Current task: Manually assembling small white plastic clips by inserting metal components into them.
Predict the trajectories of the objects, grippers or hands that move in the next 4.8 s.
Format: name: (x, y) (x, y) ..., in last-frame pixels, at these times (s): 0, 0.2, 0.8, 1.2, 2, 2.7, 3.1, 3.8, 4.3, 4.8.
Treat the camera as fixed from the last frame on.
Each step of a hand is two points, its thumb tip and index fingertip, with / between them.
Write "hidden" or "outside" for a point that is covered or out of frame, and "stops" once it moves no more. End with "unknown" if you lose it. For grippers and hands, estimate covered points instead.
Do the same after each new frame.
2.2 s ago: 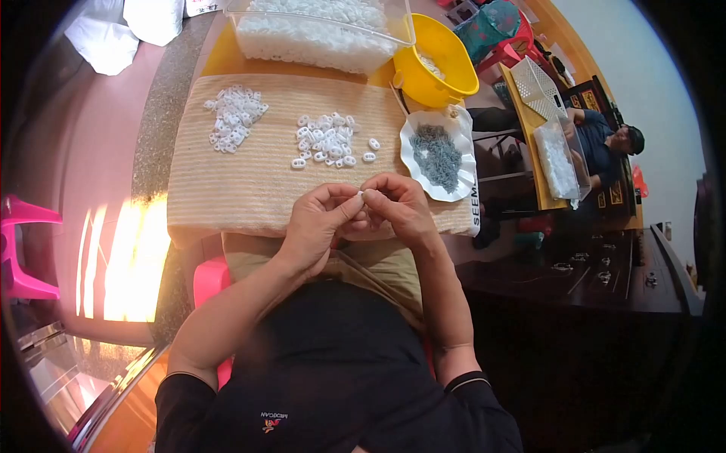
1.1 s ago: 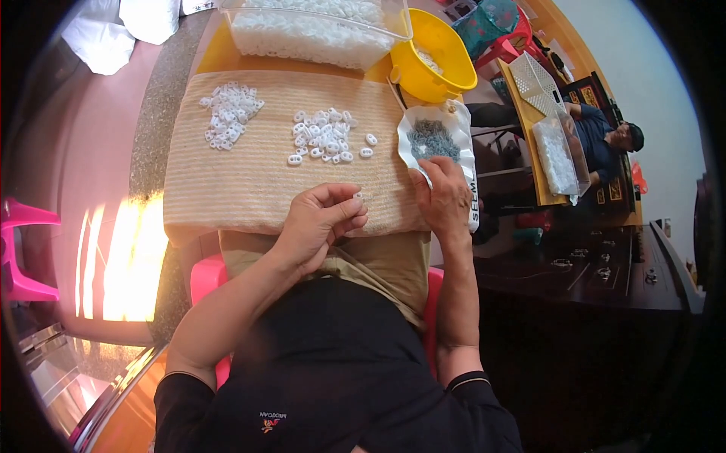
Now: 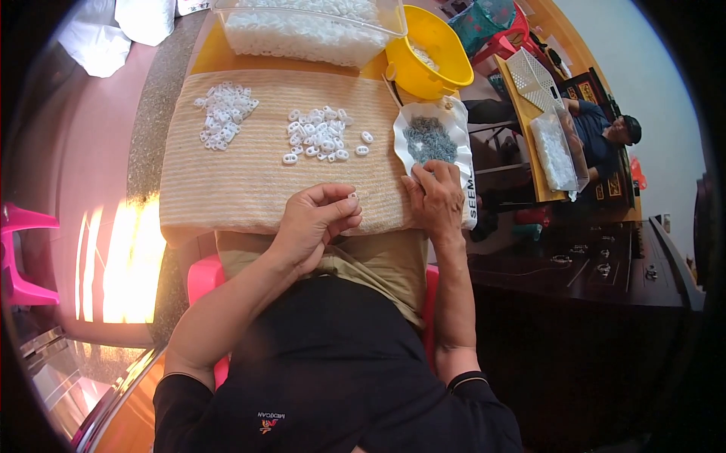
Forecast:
small metal spring: hidden hidden hidden hidden hidden hidden (386, 196) (370, 204) hidden hidden
right hand: (410, 179)/(418, 168) (412, 180)/(414, 171) (414, 177)/(417, 174) (419, 174)/(424, 171) (431, 170)/(433, 165) (428, 170)/(432, 169) (400, 191)/(396, 188) (375, 209)/(374, 205) stops

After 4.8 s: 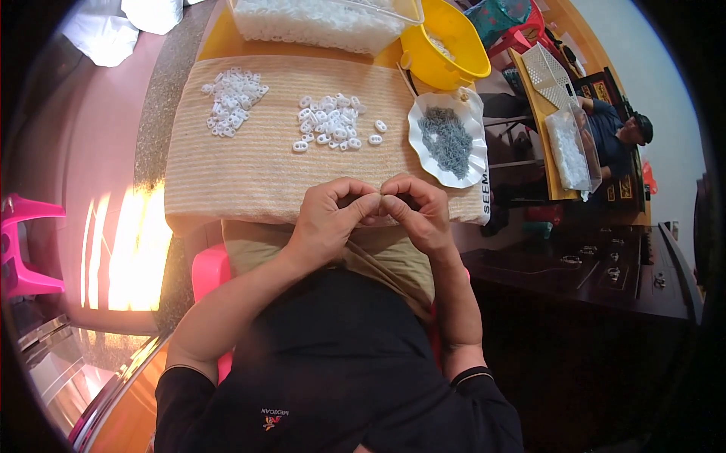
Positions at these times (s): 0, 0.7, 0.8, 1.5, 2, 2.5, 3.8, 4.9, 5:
right hand: (386, 201)/(383, 196) (393, 174)/(393, 174) (391, 169)/(391, 168) (385, 198)/(379, 199) stops

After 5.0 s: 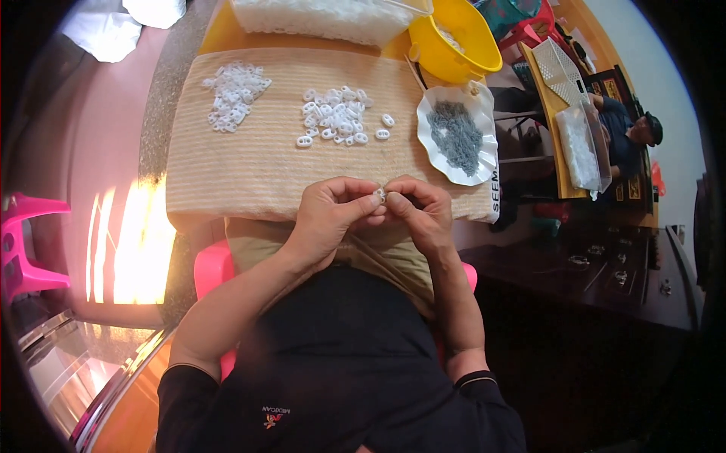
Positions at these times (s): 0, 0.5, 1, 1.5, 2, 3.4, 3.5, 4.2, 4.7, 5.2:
white plastic clip insert: (380, 195) (373, 187) (373, 186) (371, 182) (371, 181) hidden hidden hidden hidden hidden
white oval clip shell: (382, 134) (382, 134) (384, 149) (387, 165) (382, 178) (384, 188) (384, 188) (382, 198) (400, 175) (478, 83)
left hand: (376, 196)/(377, 189) (369, 188)/(370, 182) (370, 188)/(370, 181) (366, 184)/(367, 178) (366, 184)/(368, 176) (374, 191)/(375, 185) (375, 191)/(375, 185) (377, 201)/(371, 202) (376, 188)/(375, 193) (377, 194)/(376, 191)
right hand: (391, 195)/(385, 190) (400, 145)/(398, 133) (390, 138)/(395, 135) (390, 167)/(387, 155) (386, 187)/(379, 168) (388, 201)/(382, 180) (388, 202)/(382, 180) (384, 213)/(377, 191) (403, 180)/(401, 168) (463, 80)/(464, 69)

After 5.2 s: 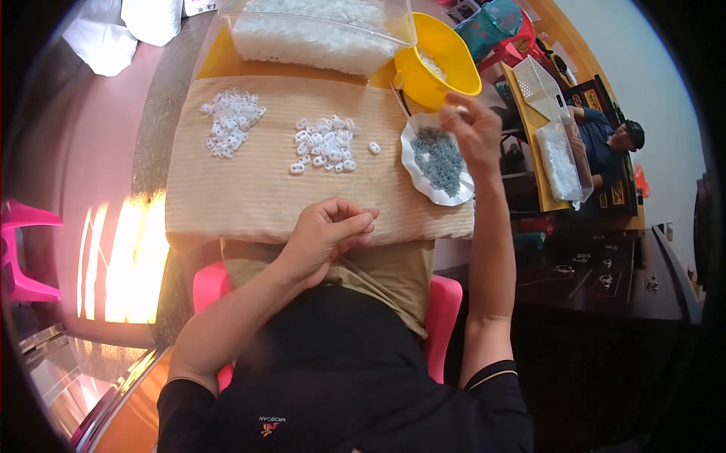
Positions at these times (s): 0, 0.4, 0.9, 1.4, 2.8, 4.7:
left hand: (366, 218)/(365, 215) (367, 217)/(365, 217) (365, 215)/(364, 216) (357, 210)/(357, 210) (341, 171)/(337, 163) (350, 175)/(353, 167)
right hand: (445, 108)/(446, 96) (385, 165)/(384, 156) (376, 180)/(377, 179) (374, 205)/(377, 200) (375, 215)/(375, 212) (382, 203)/(378, 203)

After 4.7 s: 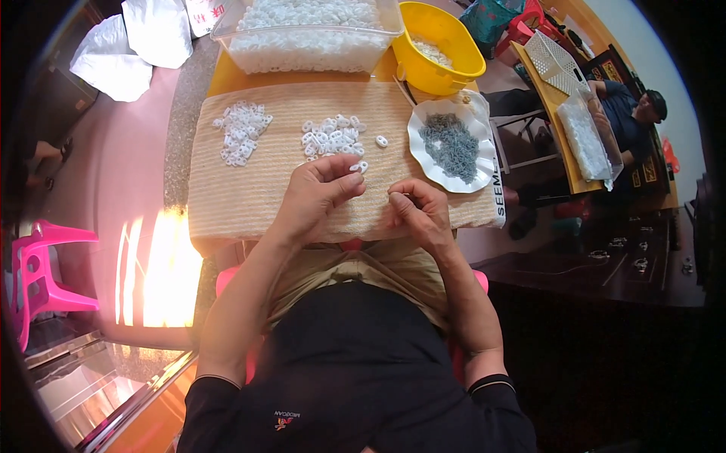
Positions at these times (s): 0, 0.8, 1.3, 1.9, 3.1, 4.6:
white plastic clip insert: (355, 168) (369, 180) (380, 192) stops
left hand: (354, 170)/(358, 162) (366, 182)/(367, 176) (374, 193)/(377, 186) stops

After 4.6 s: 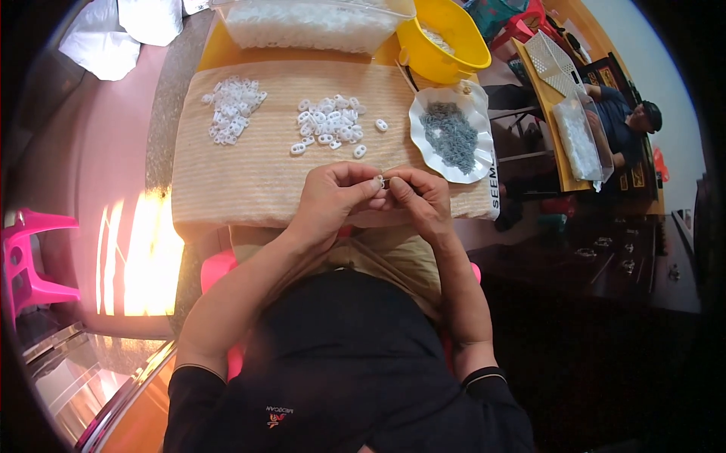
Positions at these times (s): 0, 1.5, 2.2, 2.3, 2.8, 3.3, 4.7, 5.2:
white plastic clip insert: (379, 181) (338, 138) (342, 141) (342, 141) (341, 140) (342, 141) (355, 162) (356, 165)
white oval clip shell: (360, 151) (360, 151) hidden hidden hidden hidden (371, 159) (371, 161)
left hand: (376, 181)/(379, 175) (333, 142)/(334, 135) (337, 144)/(337, 137) (337, 144)/(337, 136) (337, 143)/(336, 136) (336, 144)/(338, 138) (350, 162)/(352, 157) (352, 164)/(353, 159)
right hand: (392, 181)/(381, 178) (375, 163)/(370, 150) (372, 155)/(365, 147) (373, 154)/(366, 145) (385, 160)/(376, 152) (378, 158)/(369, 148) (375, 167)/(367, 149) (375, 168)/(367, 151)

